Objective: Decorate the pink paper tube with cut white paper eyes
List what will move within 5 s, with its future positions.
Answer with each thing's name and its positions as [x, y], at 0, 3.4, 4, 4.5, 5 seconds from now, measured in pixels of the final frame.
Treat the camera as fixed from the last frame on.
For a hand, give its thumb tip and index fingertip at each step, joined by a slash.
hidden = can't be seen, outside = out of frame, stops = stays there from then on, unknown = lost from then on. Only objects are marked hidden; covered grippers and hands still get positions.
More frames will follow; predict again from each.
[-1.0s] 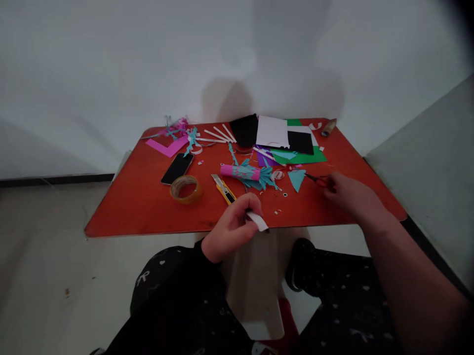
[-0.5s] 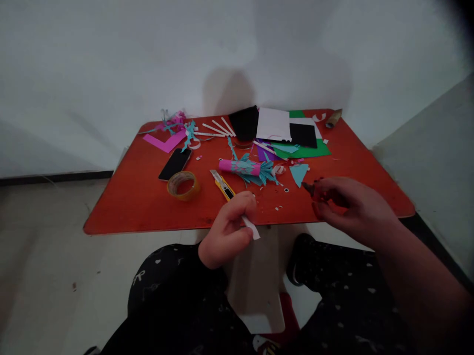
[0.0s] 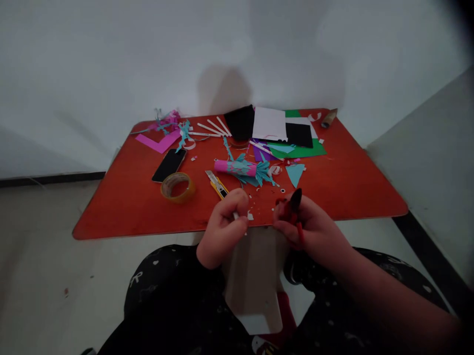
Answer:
red-handled scissors: [293, 212] [278, 247] [285, 226] stops
white paper strip: [238, 218] [247, 217] [252, 197] [256, 198] [257, 198]
left hand: [249, 219]/[238, 223] [238, 219]/[247, 214] [250, 206]/[250, 198] [255, 209]/[255, 199] [256, 209]/[256, 201]
right hand: [271, 222]/[283, 220] [269, 264]/[286, 268] [271, 235]/[285, 244] [270, 234]/[292, 242] [271, 234]/[292, 242]

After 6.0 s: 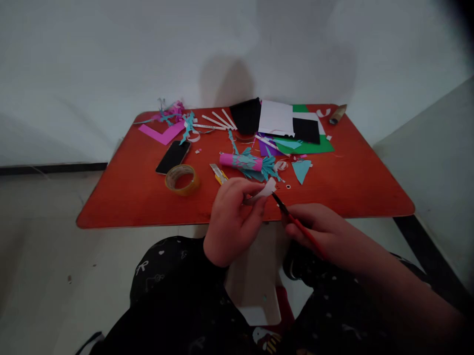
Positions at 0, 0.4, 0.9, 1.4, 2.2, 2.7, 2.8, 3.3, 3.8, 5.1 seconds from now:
red-handled scissors: [291, 218] [294, 215] [300, 198] [301, 203] [351, 190] [352, 192] [349, 192] [317, 191] [311, 192] [311, 193]
white paper strip: [265, 190] [262, 189] [262, 189] [277, 182] [321, 191] [322, 189] [322, 189] [313, 186] hidden hidden
small round paper eye: [288, 185] [288, 185] [288, 185] [288, 185] [288, 185] [294, 183] [295, 182] [304, 178] [299, 178] [302, 183]
left hand: [263, 199]/[263, 192] [261, 197]/[260, 189] [260, 196]/[260, 189] [273, 182]/[278, 178] [287, 181]/[289, 180] [293, 187]/[290, 188] [297, 184]/[294, 185] [313, 181]/[303, 180] [309, 180]/[296, 180] [315, 180]/[300, 187]
right hand: [278, 229]/[299, 236] [284, 223]/[304, 235] [279, 208]/[284, 212] [289, 215]/[286, 219] [335, 192]/[330, 197] [336, 193]/[333, 200] [334, 194]/[333, 200] [316, 201]/[327, 203] [314, 203]/[318, 197] [314, 204]/[321, 198]

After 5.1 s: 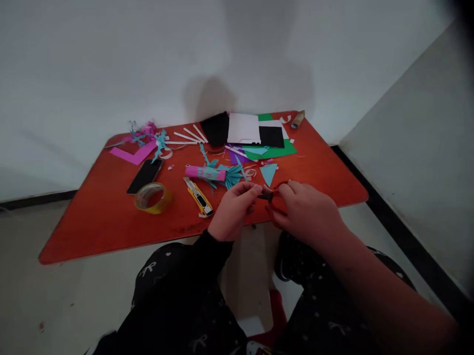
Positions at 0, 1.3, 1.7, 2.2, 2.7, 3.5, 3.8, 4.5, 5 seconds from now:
red-handled scissors: [273, 196] [274, 196] [283, 192] [288, 184] [290, 180] [295, 176] [298, 173] [291, 173] [283, 174]
white paper strip: hidden hidden [272, 192] hidden hidden [272, 180] [280, 179] [269, 172] [260, 176]
small round paper eye: [261, 188] [259, 186] [258, 185] [264, 191] [268, 195] hidden hidden hidden [250, 202]
left hand: [265, 185]/[258, 192] [260, 185]/[259, 188] [259, 186]/[258, 189] [267, 190]/[265, 196] [269, 193]/[267, 200] [251, 201]/[247, 205] [249, 198]/[249, 199] [252, 193]/[255, 175] [244, 187]/[244, 184]
right hand: [276, 206]/[282, 199] [278, 206]/[285, 203] [275, 197]/[284, 200] [268, 192]/[278, 194] [270, 191]/[277, 195] [277, 187]/[279, 184] [281, 175]/[284, 173] [278, 163]/[285, 162] [266, 163]/[272, 163]

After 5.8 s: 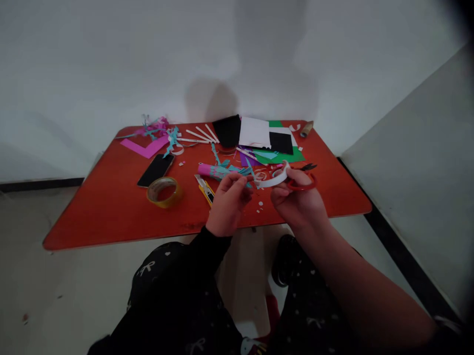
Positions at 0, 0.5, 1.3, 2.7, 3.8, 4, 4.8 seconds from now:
red-handled scissors: [300, 176] [316, 171] [322, 173] [297, 172] [294, 176] [291, 176] [282, 175]
white paper strip: [275, 179] [293, 176] [299, 178] [276, 179] [273, 181] [269, 181] [262, 180]
left hand: [247, 177]/[241, 180] [243, 176]/[239, 182] [263, 186]/[256, 191] [244, 198]/[239, 200] [250, 208]/[257, 208] [250, 207]/[250, 211] [246, 200]/[247, 206]
right hand: [284, 167]/[295, 172] [298, 166]/[307, 171] [307, 167]/[313, 170] [283, 168]/[288, 168] [279, 168]/[284, 167] [276, 167]/[282, 166] [269, 166]/[276, 168]

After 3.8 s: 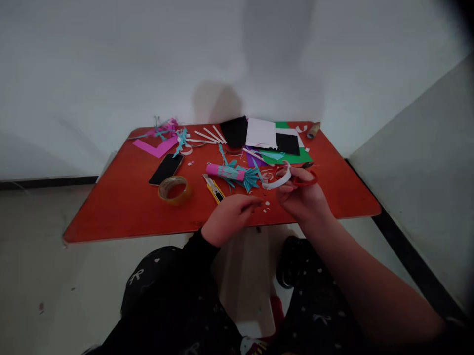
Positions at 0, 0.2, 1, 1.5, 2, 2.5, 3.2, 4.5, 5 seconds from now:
red-handled scissors: [302, 176] [299, 176] [290, 174] [295, 176] [286, 178] [269, 194] [253, 208] [254, 200] [253, 199]
white paper strip: [281, 180] [277, 180] [271, 179] [275, 180] [267, 185] [239, 173] [244, 176] stops
left hand: [257, 206]/[265, 207] [258, 205]/[257, 209] [254, 198]/[255, 204] [255, 203]/[253, 207] [255, 191]/[252, 190] [229, 180]/[227, 180] [235, 182]/[234, 184] stops
right hand: [287, 167]/[292, 167] [284, 167]/[289, 165] [277, 166]/[283, 168] [281, 167]/[286, 165] [271, 169]/[274, 171] [251, 208]/[249, 193] [240, 217]/[252, 221] [239, 208]/[257, 214] [238, 208]/[258, 213]

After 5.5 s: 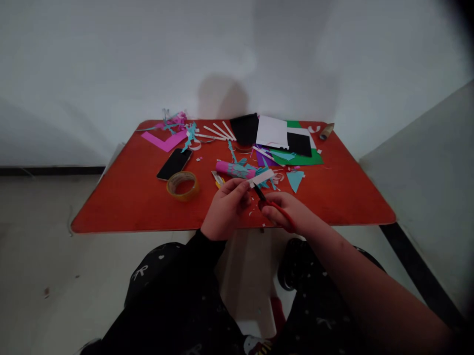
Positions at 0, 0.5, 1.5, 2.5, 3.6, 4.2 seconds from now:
red-handled scissors: [267, 202] [276, 201] [339, 203] [322, 194] stops
white paper strip: [262, 177] [267, 180] [293, 167] stops
small white paper eye cutout: [252, 184] [260, 184] [320, 186] [275, 197] [274, 203] hidden
left hand: [250, 182]/[247, 187] [264, 184]/[258, 187] [325, 185]/[319, 188] [271, 200]/[271, 198] [266, 214]/[274, 204] [269, 212]/[274, 205]
right hand: [253, 213]/[265, 216] [264, 213]/[274, 216] [316, 207]/[333, 214] [317, 200]/[317, 204] [275, 205]/[278, 207] [283, 203]/[287, 206]

